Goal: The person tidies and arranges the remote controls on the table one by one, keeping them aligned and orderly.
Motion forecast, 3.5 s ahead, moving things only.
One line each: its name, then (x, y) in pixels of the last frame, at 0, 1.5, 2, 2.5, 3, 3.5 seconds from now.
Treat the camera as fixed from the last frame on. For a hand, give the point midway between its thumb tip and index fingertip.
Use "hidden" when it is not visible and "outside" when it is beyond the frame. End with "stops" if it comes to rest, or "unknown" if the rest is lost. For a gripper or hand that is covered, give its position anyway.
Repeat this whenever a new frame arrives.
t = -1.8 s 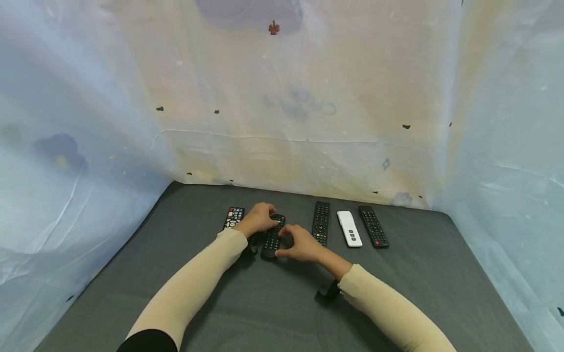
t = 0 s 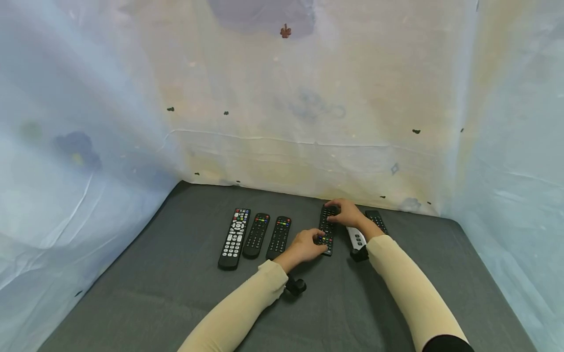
left hand: (323, 242) (321, 244) (321, 244) (320, 241) (315, 234) (312, 230)

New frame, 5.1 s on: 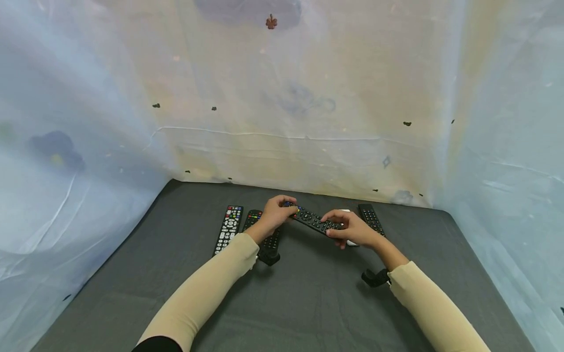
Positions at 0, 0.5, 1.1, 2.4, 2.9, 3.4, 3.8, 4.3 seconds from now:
long black remote control: (316, 222) (310, 223) (303, 225) (304, 229) (303, 234) stops
left hand: (294, 205) (293, 200) (294, 199) (295, 211) (296, 220) (297, 223) stops
right hand: (321, 227) (314, 234) (301, 241) (306, 243) (305, 244) (302, 245) (301, 246) (307, 244)

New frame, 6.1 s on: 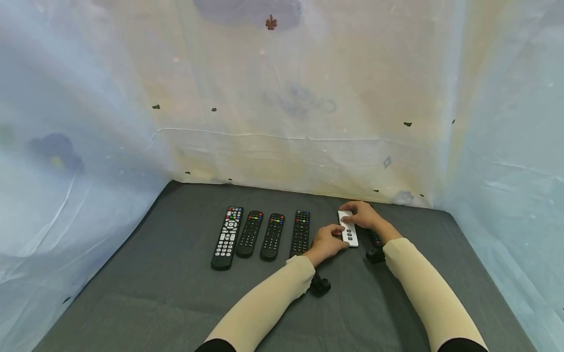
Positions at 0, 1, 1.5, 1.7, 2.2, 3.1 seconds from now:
left hand: (345, 238) (344, 237) (342, 233) (341, 231) (340, 230) (327, 215)
right hand: (338, 215) (340, 213) (342, 211) (342, 210) (347, 210) (359, 221)

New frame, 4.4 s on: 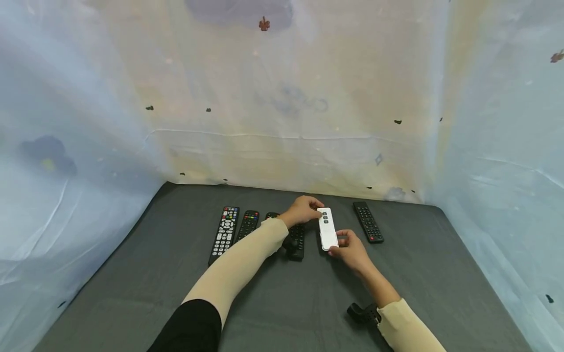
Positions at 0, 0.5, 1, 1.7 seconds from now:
right hand: (330, 243) (326, 245) (325, 246) (342, 246)

